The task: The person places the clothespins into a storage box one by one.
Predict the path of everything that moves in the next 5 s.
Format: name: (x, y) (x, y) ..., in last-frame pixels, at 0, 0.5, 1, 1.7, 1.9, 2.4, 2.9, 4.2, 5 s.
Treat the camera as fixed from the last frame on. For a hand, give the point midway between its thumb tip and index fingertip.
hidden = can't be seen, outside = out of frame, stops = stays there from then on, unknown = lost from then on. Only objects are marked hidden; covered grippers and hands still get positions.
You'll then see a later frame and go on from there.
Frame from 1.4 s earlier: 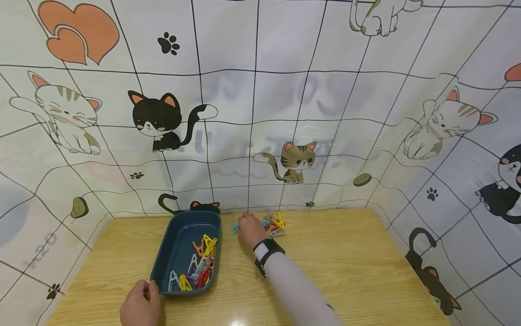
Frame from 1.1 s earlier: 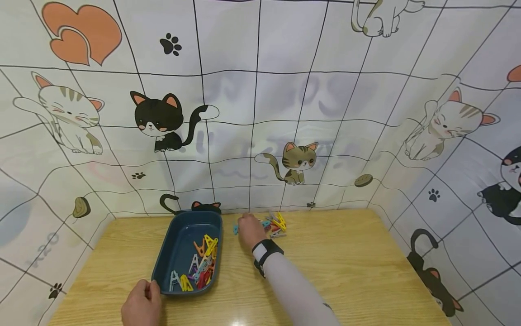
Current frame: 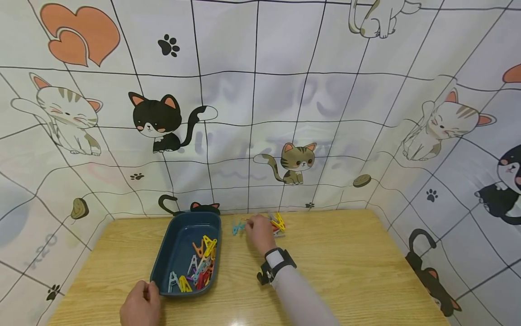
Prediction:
light blue clothespin: (242, 225) (239, 226) (215, 245) (193, 273) (191, 277) (189, 283) stops
right hand: (250, 226) (245, 228) (226, 245) (202, 271) (199, 275) (199, 274) (212, 260) (243, 227) (244, 223)

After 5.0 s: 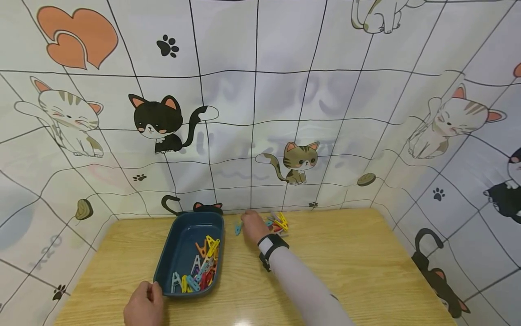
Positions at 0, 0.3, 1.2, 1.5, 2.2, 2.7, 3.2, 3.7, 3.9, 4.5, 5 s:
light blue clothespin: (239, 230) (239, 230) (237, 230) (238, 228) (231, 228) (210, 244) (196, 262) stops
right hand: (247, 222) (246, 223) (248, 227) (248, 229) (240, 235) (222, 249) (210, 262) (204, 264) (206, 263) (224, 251) (248, 240)

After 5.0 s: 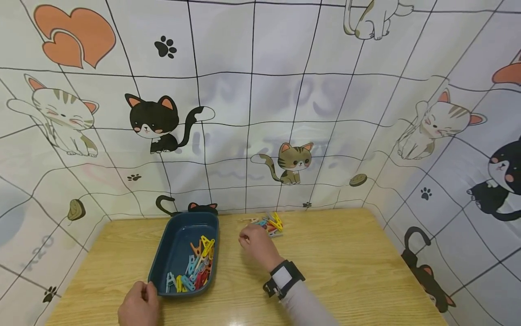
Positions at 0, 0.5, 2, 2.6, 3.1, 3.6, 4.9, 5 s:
pale gray clothespin: (274, 234) (274, 234) (274, 234) (274, 234) (272, 236) (261, 236) (196, 263) (191, 267)
right hand: (242, 240) (263, 231) (284, 236) (283, 239) (280, 240) (269, 240) (208, 267) (205, 270)

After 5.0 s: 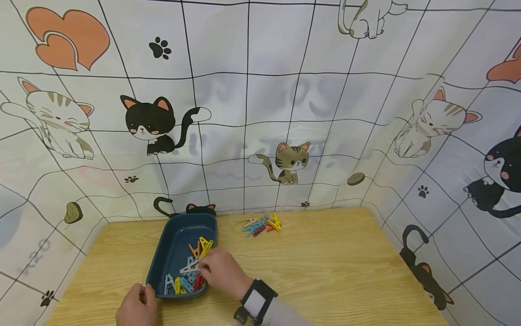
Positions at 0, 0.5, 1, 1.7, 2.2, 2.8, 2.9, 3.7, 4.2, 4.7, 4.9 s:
pale gray clothespin: (190, 268) (181, 278) (186, 285) stops
right hand: (203, 271) (194, 277) (192, 280) (213, 262) (234, 246) (252, 234) (254, 233) (259, 233) (259, 230) stops

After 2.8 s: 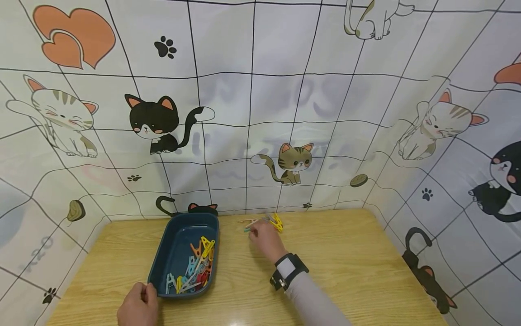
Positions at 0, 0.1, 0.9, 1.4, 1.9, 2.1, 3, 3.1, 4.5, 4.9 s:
maroon clothespin: hidden hidden hidden hidden hidden hidden (243, 240) (239, 241) (198, 264) (189, 271)
right hand: (254, 234) (255, 234) (260, 234) (260, 231) (263, 226) (262, 227) (247, 233) (244, 234) (202, 258) (192, 263)

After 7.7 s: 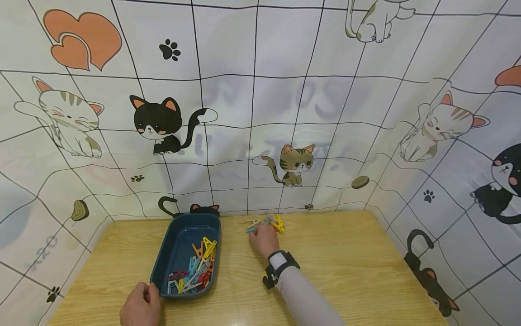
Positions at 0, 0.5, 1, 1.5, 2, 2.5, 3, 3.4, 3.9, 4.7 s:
light blue clothespin: (252, 229) (252, 229) (253, 229) (254, 230) (242, 234) (223, 241) (207, 254) (195, 260) (190, 263) (195, 266)
right hand: (257, 238) (257, 237) (260, 238) (258, 241) (247, 245) (235, 253) (220, 265) (209, 271) (202, 272) (206, 266)

